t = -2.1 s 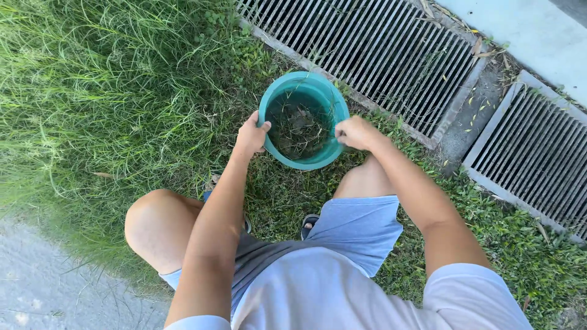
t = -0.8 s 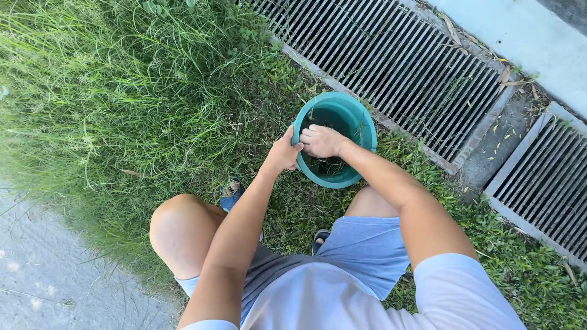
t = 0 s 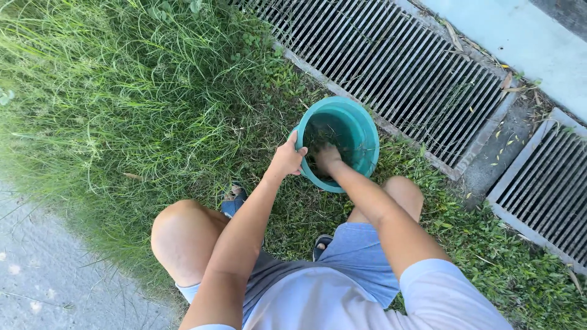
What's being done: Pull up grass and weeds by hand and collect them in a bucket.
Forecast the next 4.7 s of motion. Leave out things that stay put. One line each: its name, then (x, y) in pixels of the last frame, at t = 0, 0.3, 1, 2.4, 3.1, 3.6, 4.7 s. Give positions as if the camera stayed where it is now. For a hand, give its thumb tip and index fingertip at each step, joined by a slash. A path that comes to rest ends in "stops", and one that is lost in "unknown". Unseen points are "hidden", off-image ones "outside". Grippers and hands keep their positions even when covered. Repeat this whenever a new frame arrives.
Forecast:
teal plastic bucket: (337, 144) (337, 143) (335, 141) (228, 68) (248, 114) (243, 105) (231, 87)
small tuft of dry grass: hidden hidden hidden hidden (293, 165) (307, 160) hidden
left hand: (305, 149)/(298, 129) (306, 147)/(297, 127) (307, 147)/(298, 129) (180, 75)/(173, 66) (229, 104)/(222, 92) (227, 88)/(223, 82) (193, 77)/(183, 65)
right hand: (316, 165)/(319, 157) (325, 159)/(330, 135) (336, 164)/(336, 160) (276, 201)/(281, 201) (291, 163)/(298, 167) (313, 151)/(313, 160) (298, 130)/(300, 128)

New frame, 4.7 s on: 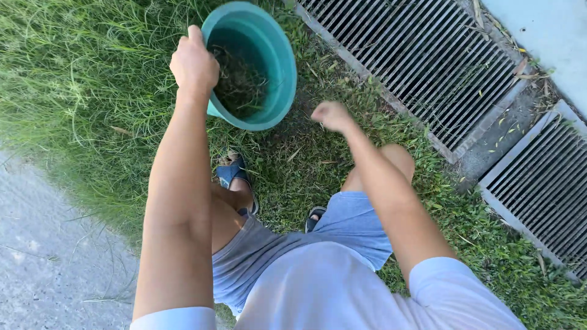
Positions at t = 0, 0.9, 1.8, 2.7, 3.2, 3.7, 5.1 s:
teal plastic bucket: (247, 67) (245, 82) (256, 97) (260, 99) (318, 96) (372, 104) (321, 85)
handful of pulled grass: hidden (295, 157) (332, 143) (441, 78) (327, 102) (347, 103) hidden
left hand: (206, 53)/(196, 38) (219, 68)/(216, 57) (245, 75)/(244, 68) (258, 72)/(256, 55) (302, 74)/(302, 58) (336, 78)/(339, 62) (310, 59)/(311, 41)
right hand: (312, 118)/(314, 116) (295, 156)/(301, 159) (333, 131)/(337, 133) (446, 58)/(448, 67) (333, 84)/(333, 64) (333, 117)/(332, 114) (351, 131)/(347, 135)

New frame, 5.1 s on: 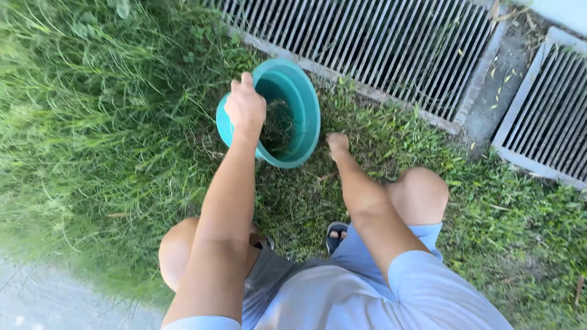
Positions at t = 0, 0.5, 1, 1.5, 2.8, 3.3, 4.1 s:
teal plastic bucket: (272, 114) (273, 108) (265, 105) (217, 136) stops
clump of grass with roots: hidden hidden hidden hidden (289, 148) (291, 148) (284, 127)
left hand: (253, 94)/(248, 78) (256, 87)/(252, 74) (230, 94)/(223, 81) (183, 126)/(177, 112) (192, 122)/(186, 115) (191, 124)/(187, 117) (184, 125)/(177, 117)
right hand: (329, 137)/(328, 142) (344, 120)/(340, 124) (288, 92)/(289, 83) (286, 176)/(293, 174) (276, 155)/(280, 156) (284, 148)/(287, 154) (282, 113)/(284, 119)

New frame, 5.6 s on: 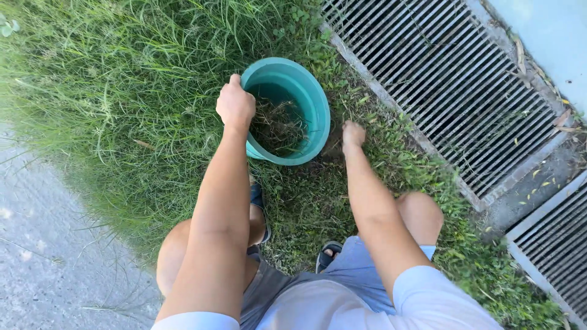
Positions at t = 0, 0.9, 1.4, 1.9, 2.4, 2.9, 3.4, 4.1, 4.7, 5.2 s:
teal plastic bucket: (283, 111) (290, 106) (295, 108) (280, 80) (249, 107) (251, 106) (249, 106) (264, 110) (299, 98) (302, 109)
clump of grass with roots: (349, 127) (345, 138) (398, 118) (288, 83) hidden hidden hidden hidden hidden hidden
clump of weeds with soil: hidden hidden hidden hidden hidden (335, 137) (355, 121) (392, 80) hidden hidden
left hand: (243, 95)/(239, 82) (255, 84)/(251, 76) (273, 79)/(272, 64) (226, 66)/(223, 54) (219, 92)/(215, 79) (218, 88)/(215, 76) (218, 88)/(214, 78) (246, 82)/(245, 68) (266, 74)/(265, 61) (270, 86)/(269, 74)
right hand: (349, 118)/(343, 121) (349, 129)/(344, 131) (414, 105)/(406, 113) (344, 67)/(339, 64) (317, 136)/(317, 125) (337, 131)/(336, 134) (355, 113)/(354, 114) (400, 75)/(400, 72) (350, 158)/(361, 142) (358, 164)/(364, 165)

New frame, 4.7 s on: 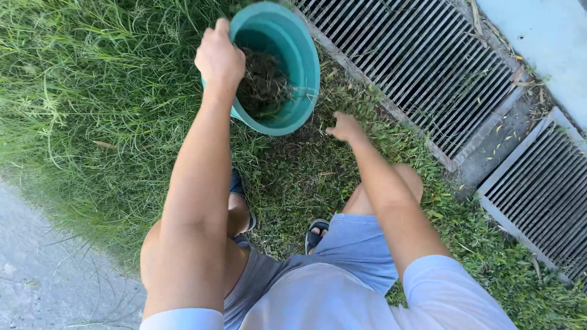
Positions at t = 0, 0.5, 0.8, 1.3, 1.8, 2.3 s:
teal plastic bucket: (267, 70) (272, 82) (268, 79) (256, 78) (259, 81) (267, 84)
left hand: (230, 46)/(227, 32) (236, 60)/(234, 47) (224, 59)/(223, 46) (223, 57)/(217, 48) (245, 47)/(231, 44) (228, 63)/(221, 54)
right hand: (326, 130)/(335, 114) (336, 136)/(341, 137) (355, 105)/(354, 105) (354, 103)/(362, 100) (348, 73)/(348, 73) (307, 80)/(316, 56)

